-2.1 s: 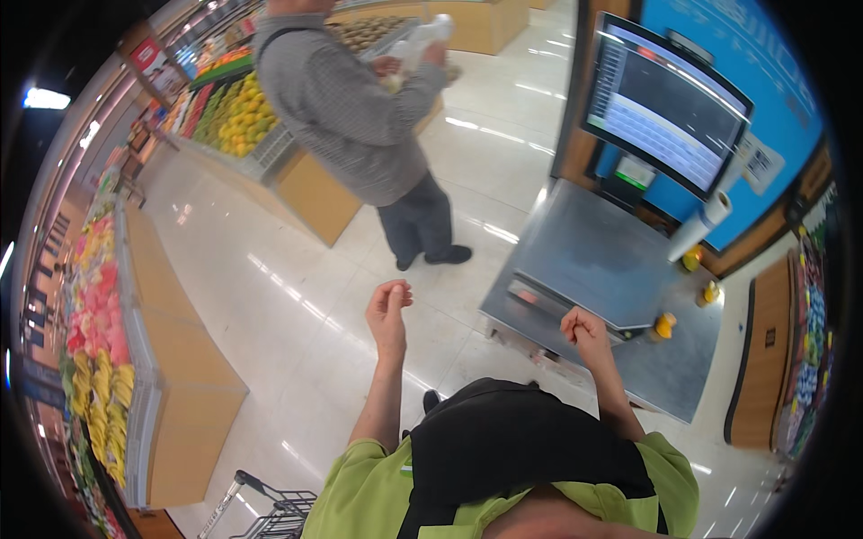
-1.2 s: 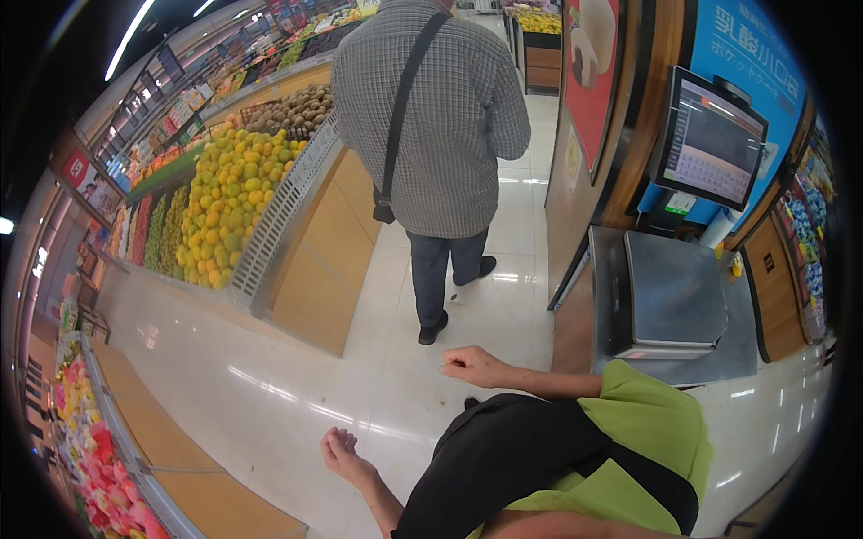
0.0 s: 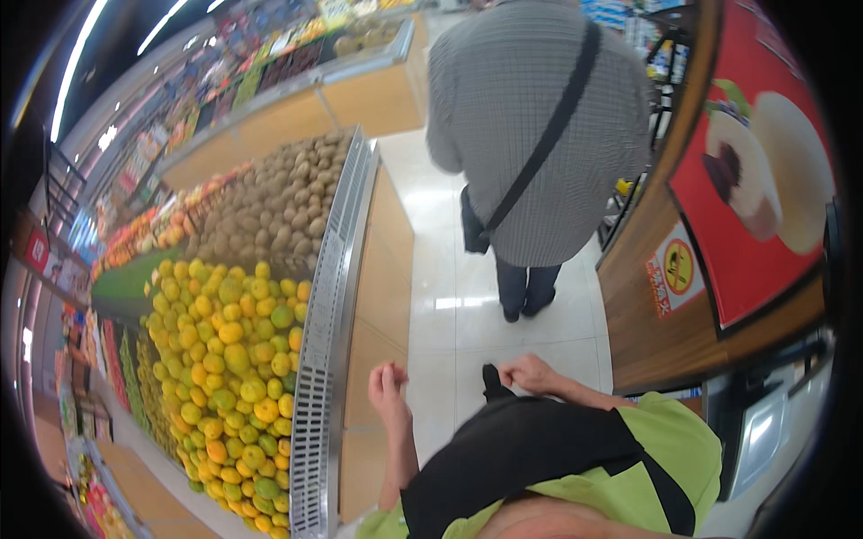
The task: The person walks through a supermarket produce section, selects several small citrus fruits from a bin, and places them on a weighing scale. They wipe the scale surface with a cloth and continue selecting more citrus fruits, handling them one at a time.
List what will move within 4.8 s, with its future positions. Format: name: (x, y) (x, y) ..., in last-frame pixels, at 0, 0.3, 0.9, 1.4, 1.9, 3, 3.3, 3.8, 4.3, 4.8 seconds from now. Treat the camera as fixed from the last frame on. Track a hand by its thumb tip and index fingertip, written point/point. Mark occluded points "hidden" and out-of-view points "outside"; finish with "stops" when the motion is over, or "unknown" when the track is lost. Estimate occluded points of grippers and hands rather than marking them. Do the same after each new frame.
left hand: (386, 364)/(392, 360) (362, 284)/(368, 281) (373, 151)/(378, 150) (390, 93)/(393, 94) (378, 75)/(379, 78) (437, 32)/(440, 34) (449, 20)/(451, 22) (467, 16)/(470, 18) (477, 14)/(479, 16) (483, 10)/(485, 13)
right hand: (513, 376)/(507, 383) (473, 278)/(469, 284) (446, 161)/(441, 165) (451, 111)/(446, 114) (444, 76)/(440, 77) (477, 37)/(474, 37) (485, 33)/(482, 33) (498, 27)/(496, 27) (502, 22)/(500, 22) (502, 22)/(501, 22)

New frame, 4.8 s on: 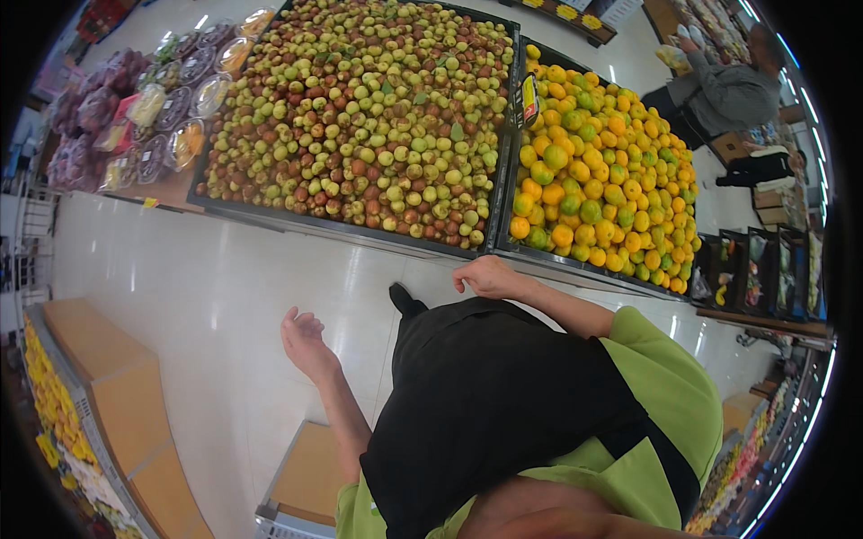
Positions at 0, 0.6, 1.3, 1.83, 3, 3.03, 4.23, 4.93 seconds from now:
left hand: (287, 321)/(294, 309) (292, 277)/(304, 269) (318, 250)/(328, 244) (433, 285)/(438, 276) (537, 193)/(525, 180) (534, 186)/(522, 174) (506, 112)/(507, 104) (543, 136)/(556, 125)
right hand: (469, 282)/(462, 288) (473, 269)/(471, 268) (473, 280)/(475, 277) (528, 300)/(525, 297) (592, 319)/(590, 317) (594, 319)/(591, 317) (594, 335)/(591, 333) (594, 330)/(592, 328)

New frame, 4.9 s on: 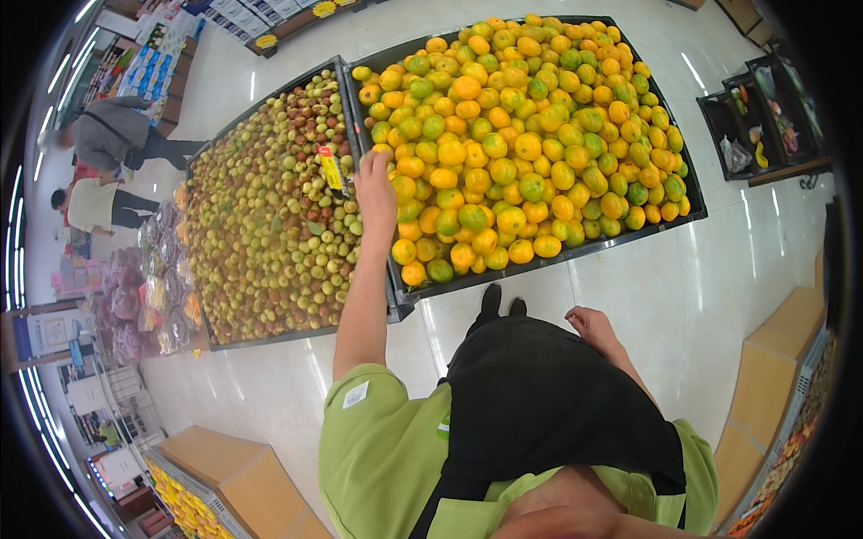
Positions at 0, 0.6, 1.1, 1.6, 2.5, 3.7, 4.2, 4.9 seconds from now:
yellow-green citrus with a dark spot: (369, 94) (369, 94) (369, 94) (369, 94) (369, 94) (369, 94) (372, 96) (408, 77)
left hand: (379, 176)/(383, 157) (367, 237)/(364, 224) (397, 192)/(393, 183) (394, 181)/(397, 183) (400, 181)/(394, 183) (393, 241)/(389, 231) (401, 242)/(400, 232) (398, 238)/(398, 230)
right hand: (571, 321)/(570, 318) (568, 310)/(566, 308) (437, 176)/(432, 170) (400, 170)/(400, 169) (359, 123)/(373, 127) (394, 104)/(391, 93) (378, 106)/(376, 88) (423, 60)/(404, 71)

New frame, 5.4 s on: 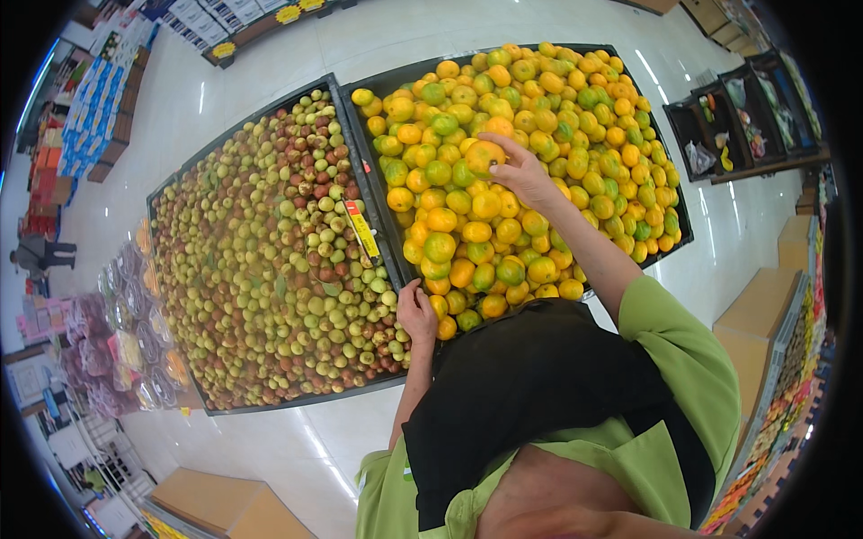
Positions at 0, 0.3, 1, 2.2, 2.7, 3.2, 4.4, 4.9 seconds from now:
yellow-green citrus with a dark spot: (484, 158) (500, 179) (550, 255) (601, 297) hidden hidden hidden hidden
left hand: (419, 291)/(418, 281) (417, 289)/(416, 280) (414, 285)/(412, 277) (604, 301)/(595, 279) (618, 237)/(624, 224) (595, 187)/(590, 159) (593, 191)/(593, 169) (575, 182)/(570, 163)
right hand: (492, 165)/(481, 137) (509, 185)/(495, 156) (555, 252)/(545, 235) (622, 329)/(612, 320) (649, 275)/(648, 261) (626, 175)/(629, 163) (620, 172)/(619, 147) (640, 139)/(644, 127)

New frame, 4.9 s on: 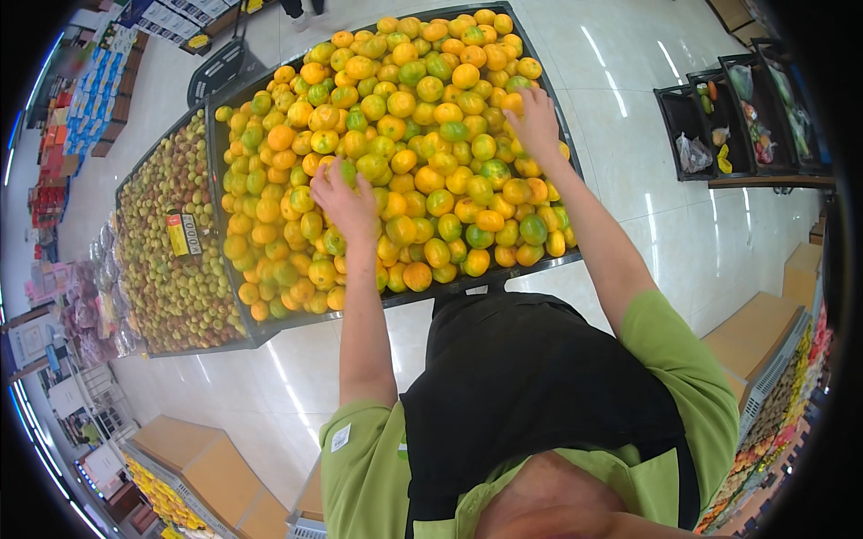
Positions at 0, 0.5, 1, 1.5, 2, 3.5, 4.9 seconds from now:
torn orange citrus peel: hidden hidden (429, 185) (431, 235) (429, 245) stops
left hand: (364, 180)/(346, 161) (438, 171)/(436, 167) (402, 186)/(425, 179) (399, 224)/(429, 218) (396, 237)/(427, 226) (399, 244)/(429, 232) (402, 237)/(429, 226)
right hand: (504, 113)/(514, 97) (462, 172)/(461, 164) (455, 217)/(442, 195) (444, 150)/(420, 140) (430, 88)/(425, 58) (448, 164)/(436, 149) (448, 166)/(438, 159)

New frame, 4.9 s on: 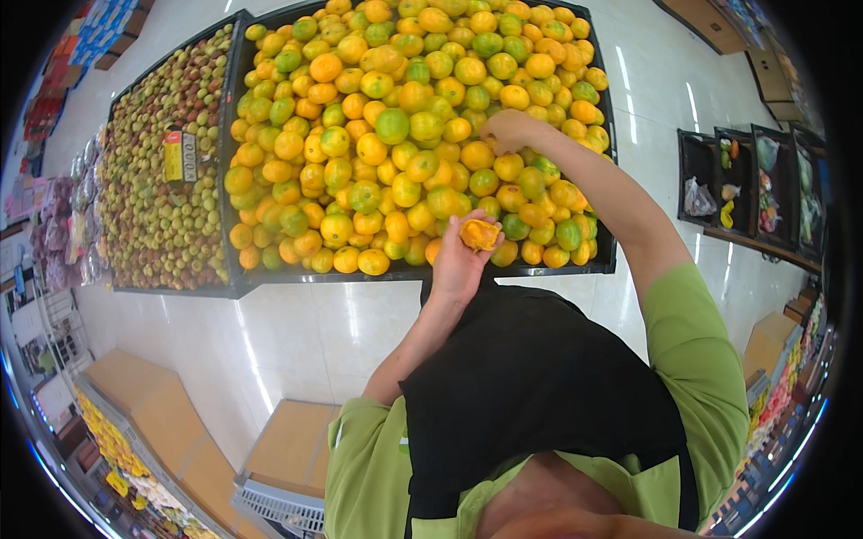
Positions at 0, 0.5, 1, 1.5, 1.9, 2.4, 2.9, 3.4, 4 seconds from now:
torn orange citrus peel: (479, 234) (481, 218) (482, 214) (493, 227) (547, 259) (633, 301) (715, 269) (727, 268) (756, 277)
left hand: (449, 218)/(481, 212) (449, 203)/(482, 199) (454, 198)/(484, 191) (468, 208)/(496, 205) (526, 237)/(549, 237) (628, 279)/(640, 285) (722, 244)/(720, 257) (736, 254)/(730, 268) (762, 266)/(757, 275)
right hand: (500, 152)/(488, 141) (507, 154)/(496, 140) (495, 244)/(480, 229) (548, 247)/(540, 224) (599, 303)/(597, 284) (676, 357)/(682, 344) (721, 350)/(726, 342) (725, 345)/(728, 341) (767, 333)/(764, 338)

